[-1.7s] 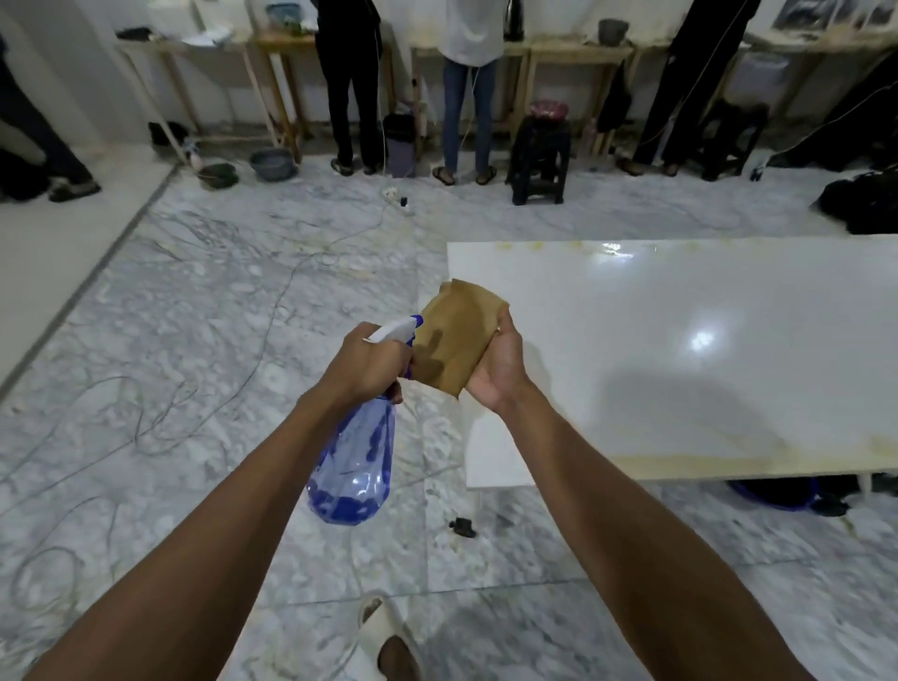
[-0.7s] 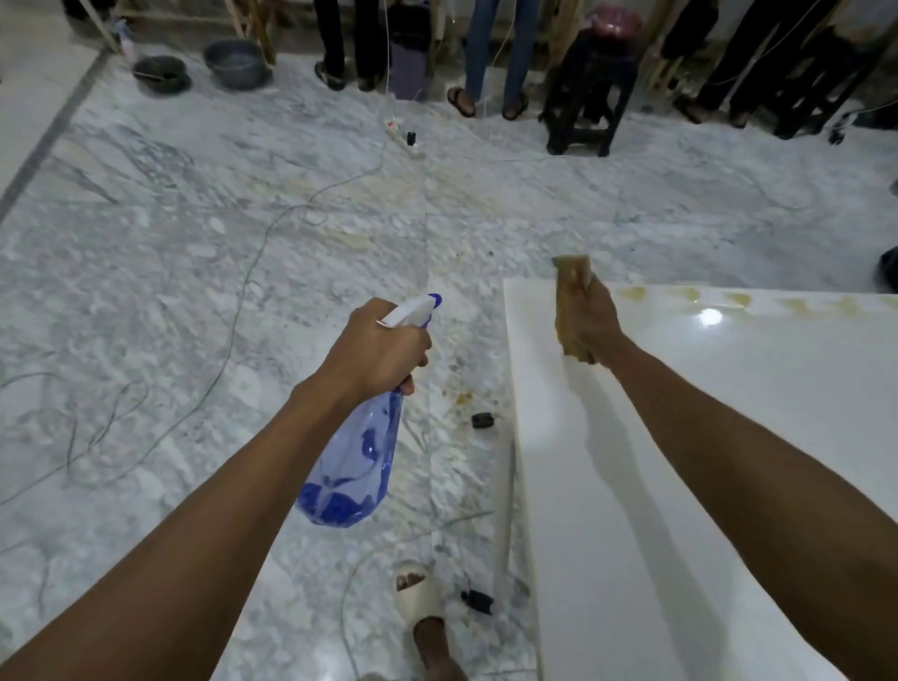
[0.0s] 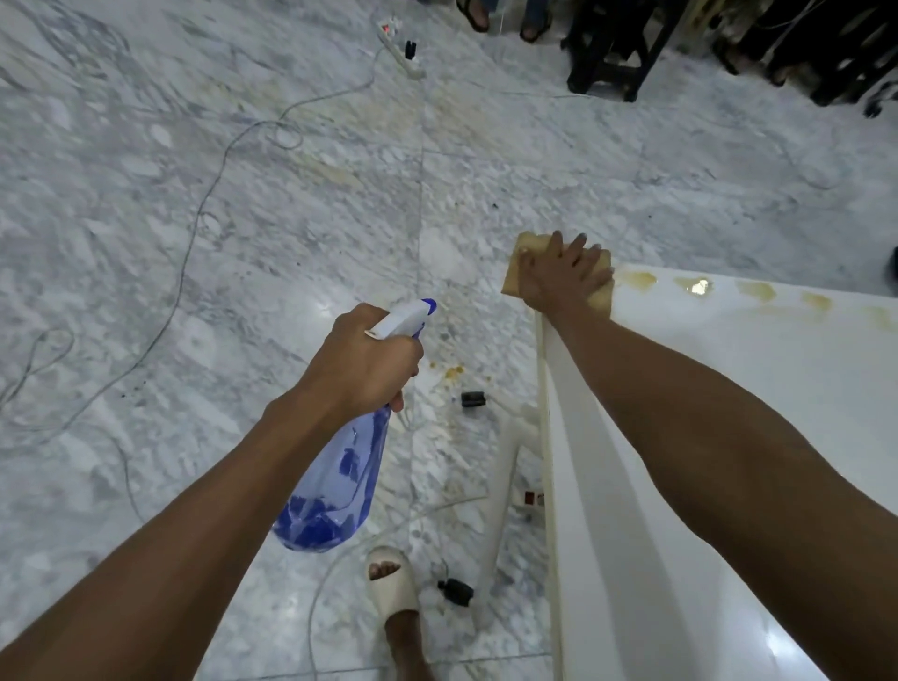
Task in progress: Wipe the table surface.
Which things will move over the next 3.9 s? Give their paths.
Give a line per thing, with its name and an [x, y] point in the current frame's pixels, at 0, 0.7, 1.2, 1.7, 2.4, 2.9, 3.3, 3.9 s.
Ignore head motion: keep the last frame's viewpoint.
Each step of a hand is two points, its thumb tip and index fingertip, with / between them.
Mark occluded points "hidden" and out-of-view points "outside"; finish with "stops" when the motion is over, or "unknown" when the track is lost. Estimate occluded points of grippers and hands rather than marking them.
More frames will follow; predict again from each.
blue spray bottle with white nozzle: [351, 438] [355, 500] [356, 633] outside outside outside hidden outside
tan folded cleaning cloth: [553, 271] [562, 296] [569, 368] [589, 551] outside outside outside outside
left hand: [410, 335]/[401, 363] [413, 400]/[401, 419] [418, 539]/[415, 534] outside outside outside unknown
right hand: [526, 253]/[562, 236] [531, 295]/[562, 253] [535, 371]/[570, 324] [546, 563]/[559, 537] outside outside outside outside

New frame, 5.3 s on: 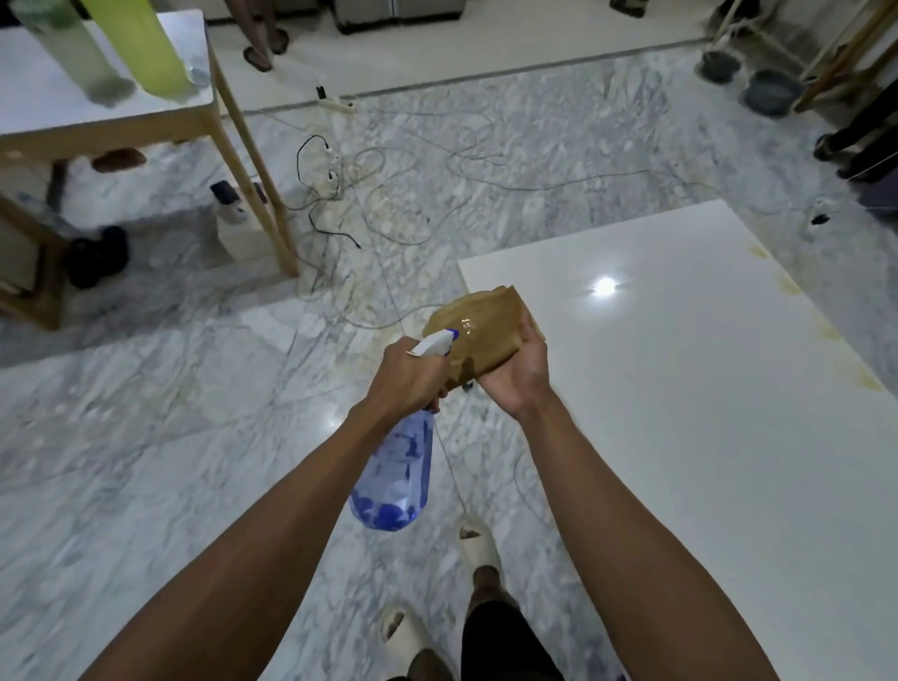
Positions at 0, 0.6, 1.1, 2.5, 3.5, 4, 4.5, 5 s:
blue spray bottle with white nozzle: [400, 444] [428, 356] [443, 409] outside outside outside outside hidden
tan folded cleaning cloth: [477, 333] [501, 240] [483, 271] [590, 514] outside outside outside outside
left hand: [441, 361]/[446, 374] [442, 292]/[442, 308] [456, 346]/[456, 360] [582, 654]/[566, 641] outside outside outside unknown
right hand: [514, 304]/[475, 307] [466, 241]/[469, 231] [456, 289]/[460, 269] [559, 557]/[556, 494] outside outside outside outside

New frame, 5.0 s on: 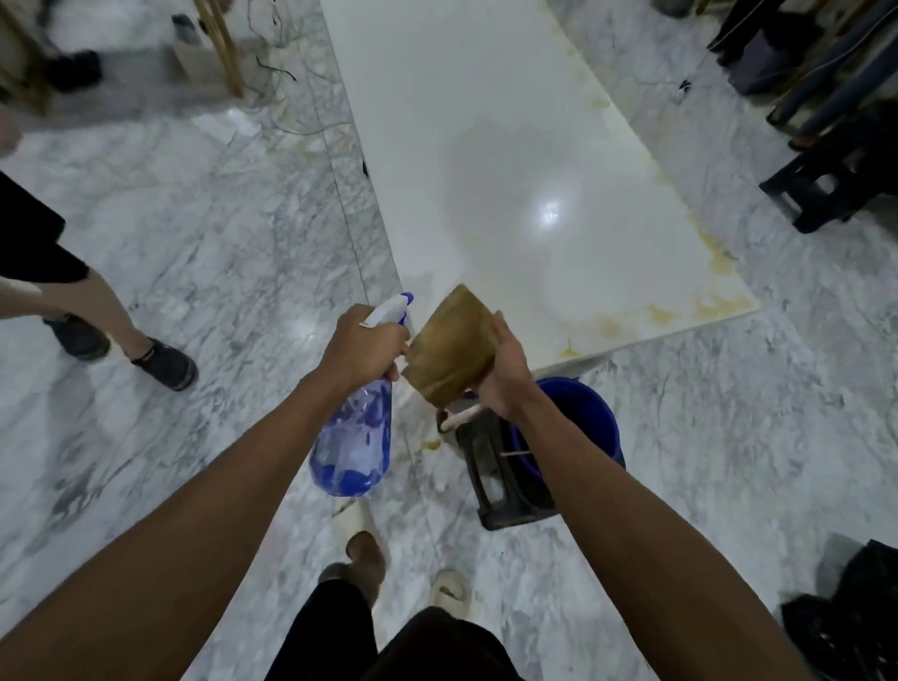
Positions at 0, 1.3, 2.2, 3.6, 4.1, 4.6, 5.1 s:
blue spray bottle with white nozzle: [358, 407] outside outside [283, 74] [283, 121] [299, 188] [323, 278]
tan folded cleaning cloth: [450, 345] outside outside [350, 50] [366, 104] [384, 163] [411, 255]
left hand: [403, 327]/[406, 342] outside outside [290, 32]/[299, 48] [301, 86]/[306, 80] [317, 143]/[333, 145] [341, 230]/[359, 225]
right hand: [499, 313]/[456, 322] outside outside [330, 39]/[352, 21] [345, 90]/[369, 70] [363, 152]/[388, 130] [388, 246]/[416, 218]

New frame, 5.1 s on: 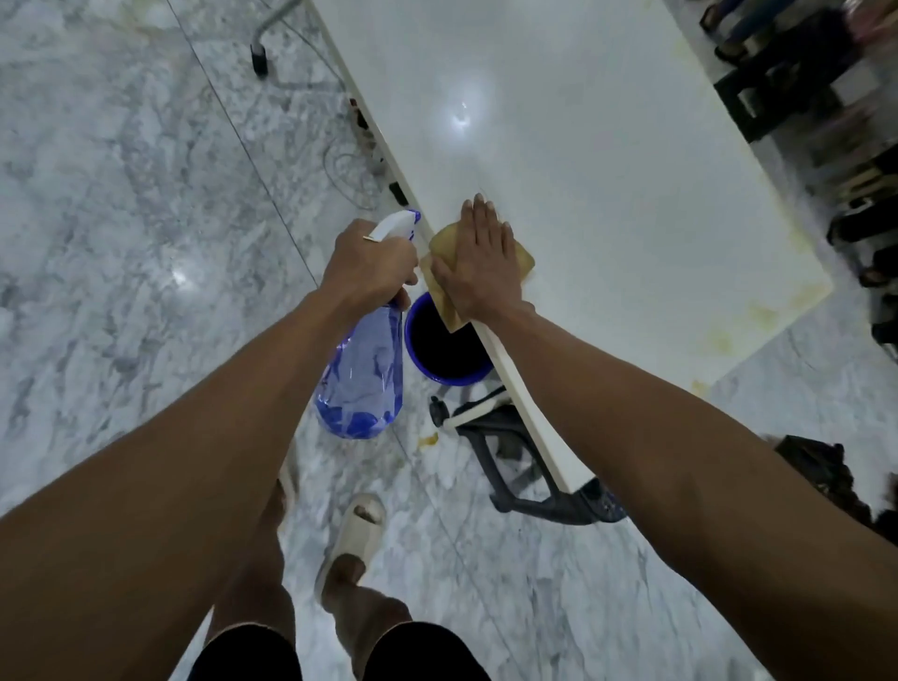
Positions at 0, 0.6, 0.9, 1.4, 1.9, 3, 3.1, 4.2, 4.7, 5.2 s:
blue spray bottle with white nozzle: [368, 341] [462, 512] [499, 579] [543, 624] outside [888, 226] [884, 212] [792, 249] [759, 263] [678, 309]
tan folded cleaning cloth: [474, 268] [560, 432] [580, 475] [584, 474] [764, 517] outside outside [815, 268] [802, 280] [745, 337]
left hand: [400, 261]/[402, 233] [503, 436]/[511, 416] [542, 506]/[542, 465] [581, 532]/[593, 512] outside/[772, 612] outside outside [871, 230]/[864, 240] [841, 243]/[825, 256] [779, 302]/[749, 309]
right hand: [437, 256]/[474, 206] [524, 421]/[558, 368] [546, 470]/[571, 410] [576, 505]/[552, 467] [878, 496]/[770, 465] outside outside [786, 247]/[808, 243] [772, 260]/[790, 255] [708, 309]/[741, 306]

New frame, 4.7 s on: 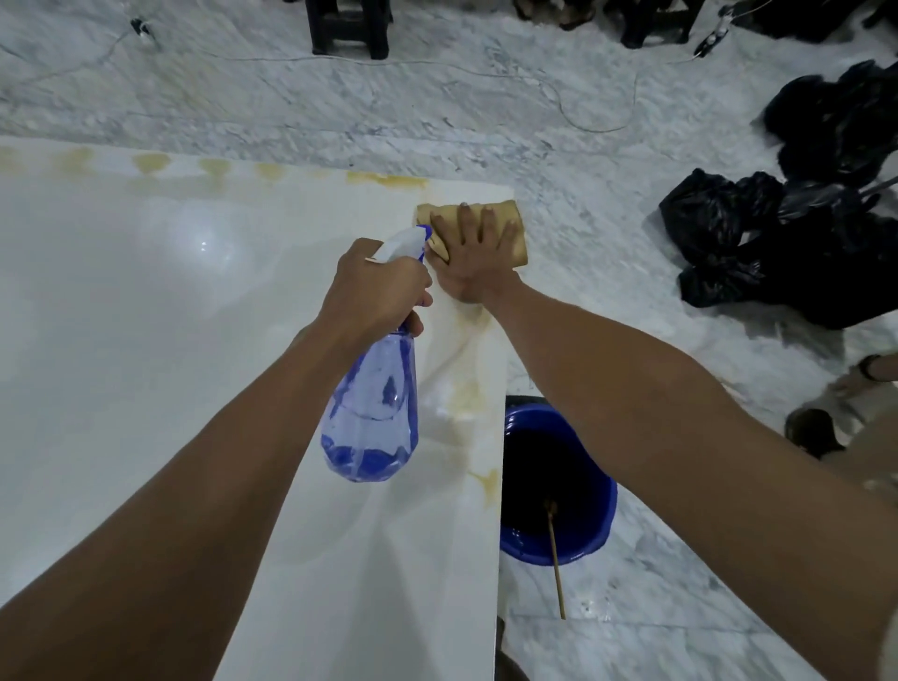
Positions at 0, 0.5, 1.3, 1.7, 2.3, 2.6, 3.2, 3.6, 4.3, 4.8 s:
blue spray bottle with white nozzle: [376, 372] [323, 608] outside outside outside outside [575, 479] [602, 396] [469, 323] [473, 322]
tan folded cleaning cloth: [473, 230] [472, 386] [461, 661] outside outside outside [659, 275] [631, 245] [490, 196] [490, 199]
left hand: [413, 266]/[420, 286] [381, 510]/[387, 501] outside outside outside outside [644, 334]/[633, 367] [640, 267]/[633, 282] [493, 217]/[491, 232] [499, 232]/[508, 243]
right hand: [430, 251]/[443, 217] [413, 411]/[441, 356] outside/[407, 615] outside outside outside/[718, 577] [778, 203]/[631, 231] [685, 178]/[605, 218] [456, 217]/[457, 190] [460, 224]/[458, 199]

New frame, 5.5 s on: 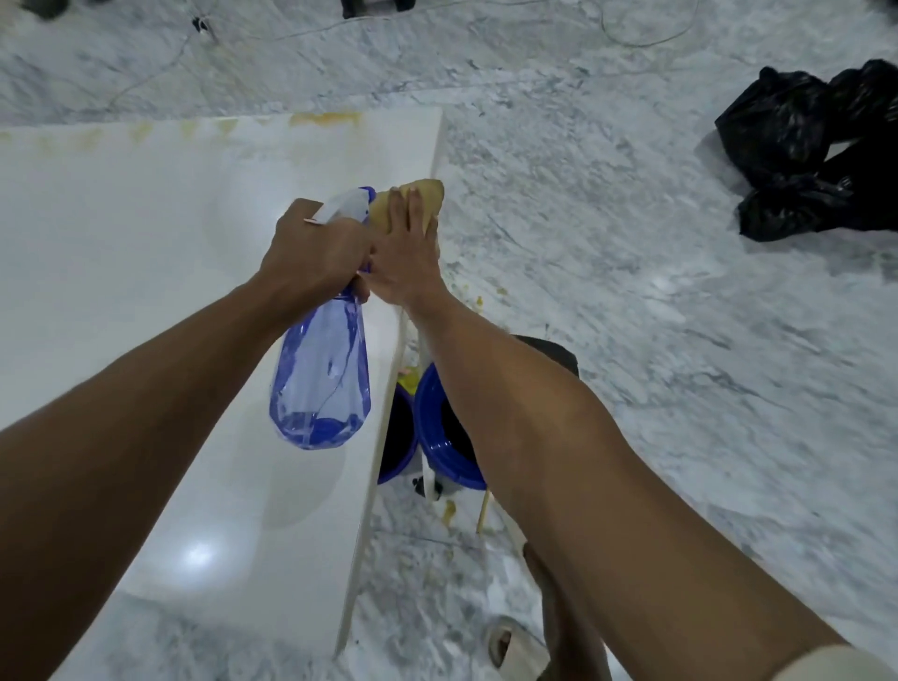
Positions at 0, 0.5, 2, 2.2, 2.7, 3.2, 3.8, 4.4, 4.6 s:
blue spray bottle with white nozzle: [324, 337] [271, 561] outside outside outside [687, 495] outside outside outside
tan folded cleaning cloth: [406, 208] [371, 347] outside outside [671, 673] [778, 185] outside outside outside
left hand: [351, 245]/[361, 253] [289, 442]/[300, 455] outside outside unknown
right hand: [353, 258]/[365, 212] [313, 395]/[326, 352] outside outside outside/[664, 564] outside/[757, 120] outside outside outside

